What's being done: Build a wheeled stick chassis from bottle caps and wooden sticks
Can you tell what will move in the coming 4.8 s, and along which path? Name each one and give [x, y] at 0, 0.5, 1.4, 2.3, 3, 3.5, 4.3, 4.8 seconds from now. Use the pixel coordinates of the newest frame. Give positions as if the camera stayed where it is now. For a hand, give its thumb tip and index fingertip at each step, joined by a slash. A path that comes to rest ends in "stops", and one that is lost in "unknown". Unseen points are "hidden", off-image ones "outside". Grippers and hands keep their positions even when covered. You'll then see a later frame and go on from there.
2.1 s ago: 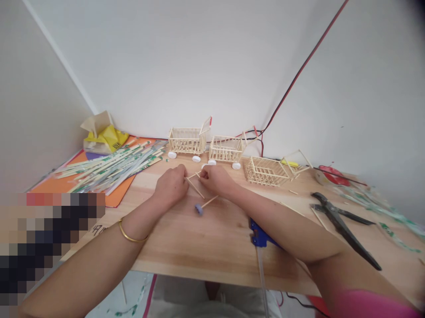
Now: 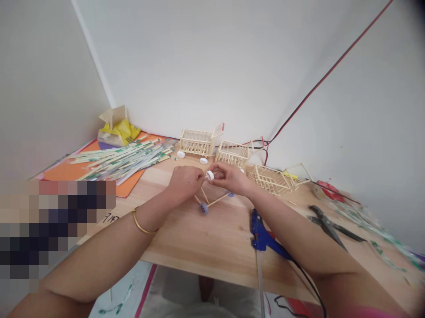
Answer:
stick axle frame with white and blue caps: [203, 184] [203, 183] [202, 183] [193, 184] [193, 186] [193, 187] [195, 187] [197, 186]
stick axle with two blue caps: [218, 200] [218, 200] [218, 200] [218, 200] [232, 216] stops
left hand: [204, 177]/[200, 183] [205, 177]/[202, 183] [202, 178]/[201, 182] [191, 177]/[189, 179] [181, 189]/[182, 171] [180, 195]/[181, 179] [185, 198]/[185, 180] [188, 197]/[188, 181]
right hand: [211, 183]/[210, 174] [211, 183]/[210, 175] [211, 182]/[206, 174] [221, 193]/[216, 192] [224, 202]/[219, 203] [204, 204]/[208, 205] [211, 199]/[213, 200] [214, 200]/[217, 200]

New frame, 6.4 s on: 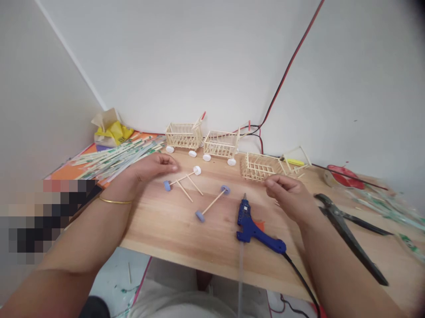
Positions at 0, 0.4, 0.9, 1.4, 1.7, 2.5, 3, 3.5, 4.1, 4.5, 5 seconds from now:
left hand: [178, 170]/[176, 170] [179, 177]/[181, 172] [179, 180]/[182, 172] [181, 173]/[180, 172] [182, 175]/[186, 170] [179, 180]/[182, 174] [176, 179]/[178, 175] [174, 181]/[171, 184] [177, 181]/[173, 185] [180, 180]/[175, 185] [183, 177]/[171, 181]
right hand: [267, 181]/[267, 188] [283, 176]/[280, 184] [302, 170]/[295, 177] [296, 180]/[287, 188] [287, 181]/[278, 188] [246, 192]/[247, 197] [203, 189]/[206, 192] [187, 197]/[196, 198] [194, 196]/[200, 197] [204, 189]/[208, 189] [206, 186]/[209, 189]

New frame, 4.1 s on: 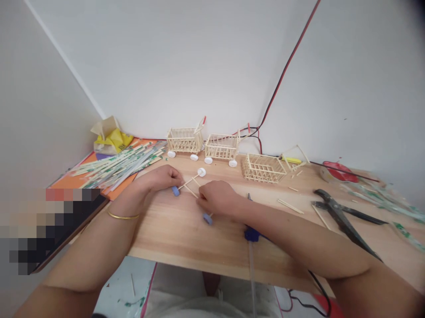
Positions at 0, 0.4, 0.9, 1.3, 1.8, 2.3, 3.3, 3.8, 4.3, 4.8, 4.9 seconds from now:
left hand: [183, 185]/[178, 190] [186, 185]/[180, 189] [188, 181]/[177, 186] [186, 180]/[180, 186] [185, 180]/[180, 185] [185, 181]/[181, 184] [184, 170]/[173, 174] [187, 176]/[188, 174] [185, 180]/[190, 172] stops
right hand: [201, 200]/[206, 200] [209, 191]/[213, 192] [212, 189]/[214, 191] [204, 191]/[207, 191] [203, 193]/[207, 193] [204, 189]/[209, 189] [208, 185]/[213, 186] [214, 181]/[214, 181] [211, 181]/[212, 181] [206, 190]/[208, 189] [206, 189]/[208, 189]

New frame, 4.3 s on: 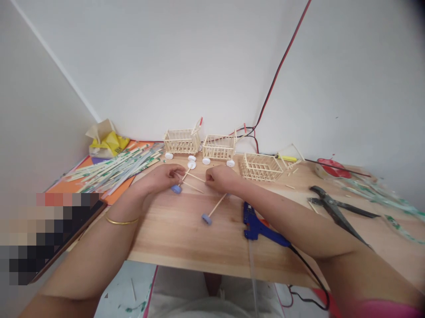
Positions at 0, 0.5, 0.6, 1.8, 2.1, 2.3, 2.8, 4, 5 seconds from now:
bunch of short wooden sticks: [287, 203] [287, 203] [287, 203] [287, 203] [286, 203] [282, 201] [268, 183] [224, 178] [238, 177]
left hand: [184, 182]/[188, 174] [184, 181]/[187, 174] [184, 181]/[187, 175] [164, 150]/[169, 163] [202, 159]/[202, 159] [241, 179]/[239, 179] [230, 168]/[227, 169] [231, 176]/[228, 179] [231, 175]/[229, 179]
right hand: [209, 182]/[210, 182] [204, 190]/[206, 189] [205, 190]/[207, 190] [307, 180]/[305, 183] [295, 208]/[295, 210] [293, 209]/[289, 207] [275, 191]/[274, 192] [234, 194]/[233, 192] [238, 184]/[232, 178]

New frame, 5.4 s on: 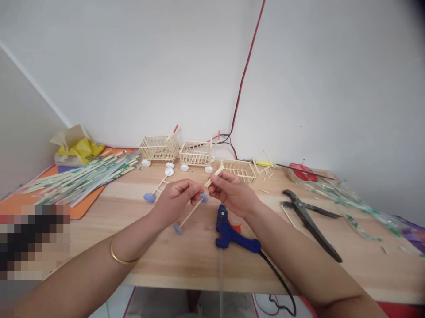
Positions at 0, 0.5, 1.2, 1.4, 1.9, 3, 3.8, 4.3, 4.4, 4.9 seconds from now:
bunch of short wooden sticks: [213, 178] [216, 178] [207, 192] [202, 187] [196, 183] [207, 187] [188, 176] [169, 161] [180, 170] [194, 182]
black cutting pliers: [303, 210] [303, 210] [303, 210] [303, 210] [303, 210] [303, 210] [306, 212] [306, 213] [306, 212] [236, 188]
left hand: [200, 185]/[201, 194] [206, 196]/[206, 195] [210, 202]/[210, 203] [206, 194]/[204, 197] [204, 189]/[203, 193] [208, 197]/[211, 198] [191, 177]/[190, 176] [176, 167]/[176, 165] [184, 173]/[184, 173] [198, 187]/[199, 189]
right hand: [214, 176]/[215, 181] [211, 183]/[211, 186] [204, 191]/[206, 195] [204, 197]/[202, 179] [204, 199]/[201, 190] [204, 190]/[206, 195] [315, 236]/[312, 205] [318, 230]/[314, 213] [322, 229]/[316, 217] [245, 213]/[238, 186]

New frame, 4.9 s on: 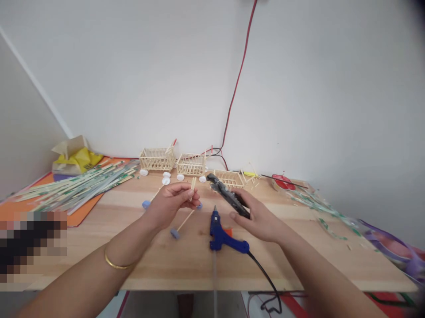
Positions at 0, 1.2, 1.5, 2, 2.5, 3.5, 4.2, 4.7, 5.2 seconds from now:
bunch of short wooden sticks: [193, 187] [191, 193] [193, 197] [190, 185] [195, 189] [198, 192] [198, 194] [195, 191] [191, 191]
black cutting pliers: [227, 194] [193, 179] [194, 181] [214, 185] [214, 197] [210, 199] [211, 203] [209, 199] [204, 199]
left hand: [196, 192]/[196, 194] [197, 192]/[197, 195] [198, 193]/[199, 196] [193, 189]/[194, 193] [198, 196]/[201, 196] [199, 197]/[200, 202] [201, 200]/[198, 204] [199, 196]/[195, 201] [197, 195]/[192, 198]
right hand: [235, 215]/[229, 192] [195, 204]/[196, 184] [196, 206]/[196, 185] [218, 205]/[216, 185] [223, 215]/[217, 198] [218, 215]/[224, 214] [216, 218]/[226, 220] [214, 212]/[223, 214] [211, 208]/[220, 211]

